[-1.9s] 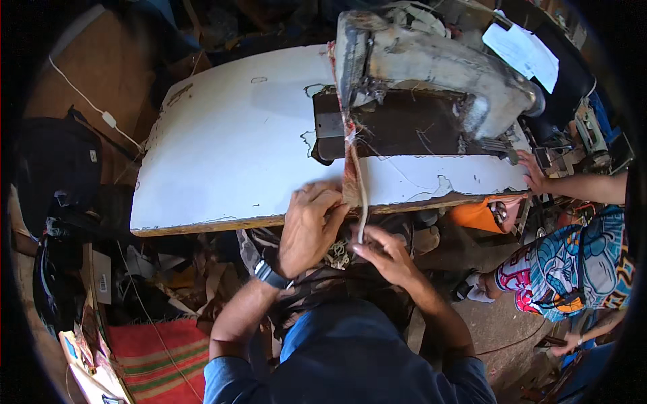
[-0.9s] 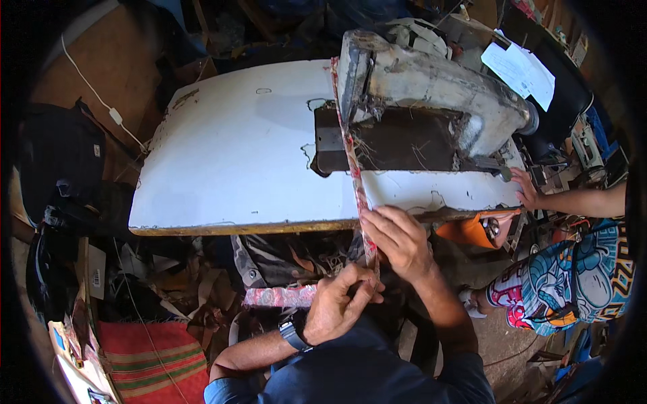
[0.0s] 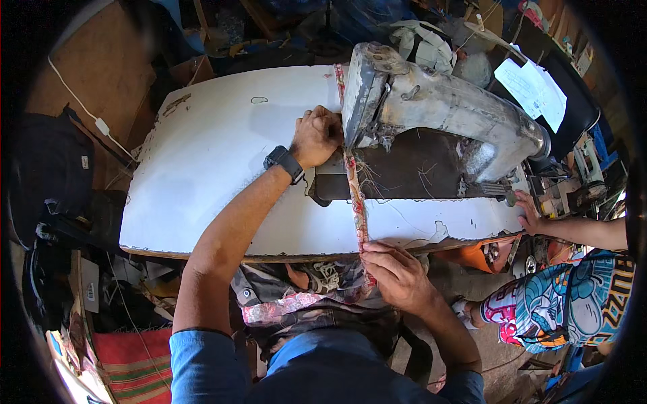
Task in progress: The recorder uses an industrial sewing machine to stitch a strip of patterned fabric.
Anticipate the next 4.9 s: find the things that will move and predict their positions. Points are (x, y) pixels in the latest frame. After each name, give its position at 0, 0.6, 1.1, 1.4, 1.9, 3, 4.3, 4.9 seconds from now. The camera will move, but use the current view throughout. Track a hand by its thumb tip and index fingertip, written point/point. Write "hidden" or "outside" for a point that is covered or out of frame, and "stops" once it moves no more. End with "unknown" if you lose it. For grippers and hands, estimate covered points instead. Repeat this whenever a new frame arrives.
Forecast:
red patterned fabric strip: (359, 210) (360, 206) (357, 188) (356, 184) (357, 180) (333, 230) (379, 183) (377, 184)
white piping cord: (368, 275) (371, 265) (365, 243) (361, 236) (361, 229) (360, 237) stops
left hand: (337, 141)/(340, 127) (338, 125)/(339, 114) (334, 106)/(335, 99) (334, 96)/(333, 90) (336, 87)/(333, 83) (349, 113)/(351, 103) (355, 123)/(359, 120) (357, 120)/(354, 119)
right hand: (375, 272)/(366, 261) (379, 252)/(368, 243) (375, 225)/(365, 212) (373, 210)/(361, 196) (372, 194)/(358, 179) (350, 155)/(355, 142) (381, 142)/(382, 139) (371, 144)/(373, 138)

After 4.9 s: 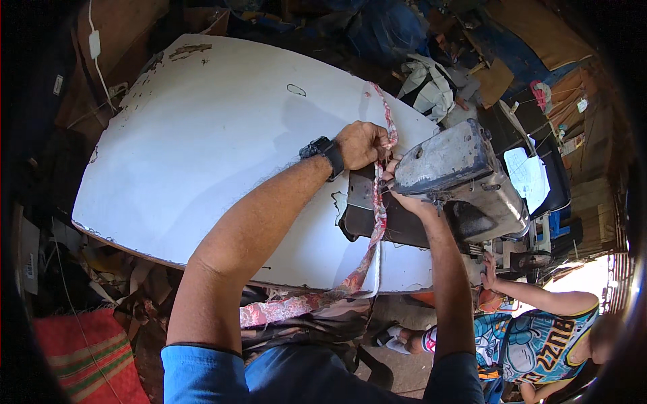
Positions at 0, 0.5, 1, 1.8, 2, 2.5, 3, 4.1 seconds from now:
red patterned fabric strip: (380, 217) (377, 219) (377, 218) (363, 229) (361, 234) (382, 238) (371, 264) (355, 237)
left hand: (386, 152)/(381, 149) (384, 143)/(379, 141) (387, 142)/(387, 138) (380, 140)/(375, 137) (379, 142)/(371, 138) (372, 275)/(375, 268) (357, 309)/(351, 296) (374, 140)/(385, 147)
right hand: (385, 177)/(387, 171) (392, 145)/(396, 146) (412, 149)/(415, 140) (445, 194)/(446, 194) (447, 244)/(442, 248) (449, 264)/(439, 255) (452, 252)/(454, 241) (463, 257)/(455, 260)

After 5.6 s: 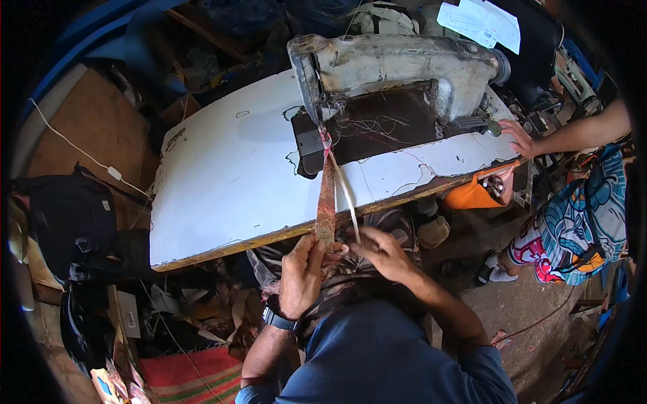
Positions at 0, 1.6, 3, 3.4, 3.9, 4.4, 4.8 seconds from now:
red patterned fabric strip: (326, 202) (346, 182) (350, 163) (352, 169) (353, 185) (350, 200) (340, 217)
white piping cord: (350, 204) (358, 220) (362, 200) (361, 199) (363, 194) (368, 209) (405, 186)
left hand: (324, 243)/(330, 243) (318, 125)/(315, 119) (305, 94)/(302, 91) (302, 87)/(297, 85) (256, 176)/(254, 165) (357, 248)/(354, 232) (353, 261)/(356, 259)
right hand: (356, 245)/(353, 238) (372, 223)/(362, 212) (359, 170)/(345, 162) (360, 162)/(341, 153) (390, 214)/(388, 205) (370, 245)/(374, 246) (424, 215)/(430, 204)

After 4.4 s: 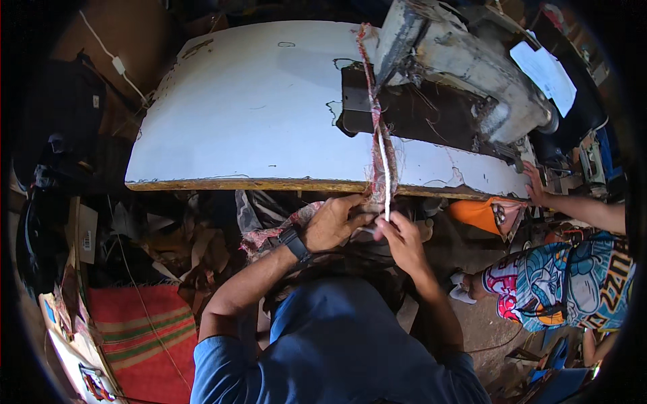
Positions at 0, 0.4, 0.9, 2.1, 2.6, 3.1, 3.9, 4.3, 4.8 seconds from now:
red patterned fabric strip: (379, 172) (372, 185) (377, 170) (383, 169) (381, 167) (384, 153) (384, 152) (384, 150) (382, 137)
white piping cord: (387, 187) (433, 180) (394, 169) (384, 212) (384, 215) (388, 208) (393, 209) (395, 200) (390, 182)
left hand: (367, 222)/(367, 205) (364, 235)/(366, 233) (359, 238)/(356, 241) (379, 234)/(380, 232) (382, 240)/(384, 237) (388, 239)/(390, 236) (365, 86)/(364, 81) (363, 74)/(359, 67) (358, 52)/(354, 50)
right hand: (378, 223)/(380, 225) (442, 214)/(450, 206) (371, 206)/(363, 205) (404, 234)/(406, 222) (464, 184)/(472, 157) (389, 207)/(389, 192) (398, 210)/(396, 198) (402, 193)/(398, 179) (403, 164)/(392, 146)

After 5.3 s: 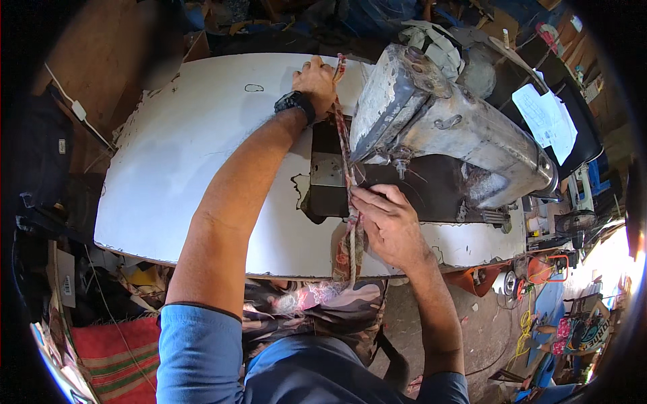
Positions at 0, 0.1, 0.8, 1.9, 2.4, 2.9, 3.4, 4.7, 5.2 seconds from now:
red patterned fabric strip: (351, 192) (351, 197) (341, 241) (334, 247) (339, 283) (356, 255) (351, 248) (357, 249) (358, 240)
white piping cord: (353, 252) (352, 253) (351, 250) (362, 348) (325, 355) (353, 344) (352, 324) (356, 348) (365, 324)
left hand: (333, 82)/(326, 75) (333, 80)/(326, 73) (260, 272)/(252, 267) (327, 292)/(315, 285) (331, 333)/(335, 322) (350, 337)/(352, 336) (345, 332)/(348, 328) (354, 337)/(355, 334) (353, 323)/(348, 311)
right hand: (366, 220)/(355, 202) (366, 218)/(355, 199) (362, 294)/(364, 286) outside (333, 394)/(331, 384) (372, 275)/(360, 258) (356, 222)/(362, 189) (373, 277)/(365, 261) (363, 287)/(364, 276)

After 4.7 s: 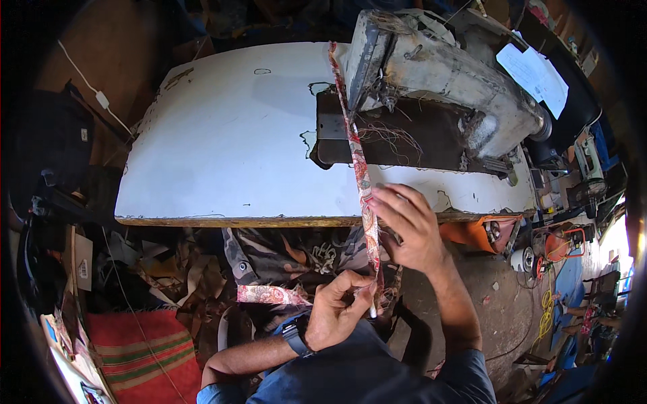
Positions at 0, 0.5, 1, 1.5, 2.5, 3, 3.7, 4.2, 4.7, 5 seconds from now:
red patterned fabric strip: (365, 192) (365, 182) (357, 175) (362, 175) (360, 156) (350, 168) (335, 200) (346, 221) (359, 175) (367, 196)
white piping cord: (374, 298) (380, 270) (366, 239) (372, 233) (365, 204) (356, 206) (357, 208) (346, 282) (362, 277) (368, 283)
left hand: (371, 288)/(372, 285) (367, 263)/(362, 254) (344, 106)/(337, 98) (341, 104)/(341, 94) (337, 66)/(335, 64) (313, 57)/(299, 50) (325, 251)/(322, 243) (345, 293)/(351, 268) (361, 298)/(362, 293) (366, 302)/(369, 297)
right hand: (385, 221)/(374, 201) (376, 234)/(375, 221) (375, 237)/(370, 227) (380, 228)/(374, 215) (377, 171)/(363, 158) (360, 165)/(343, 143) (353, 249)/(350, 238) (336, 382)/(338, 372) (340, 246)/(331, 204) (403, 150)/(415, 137)

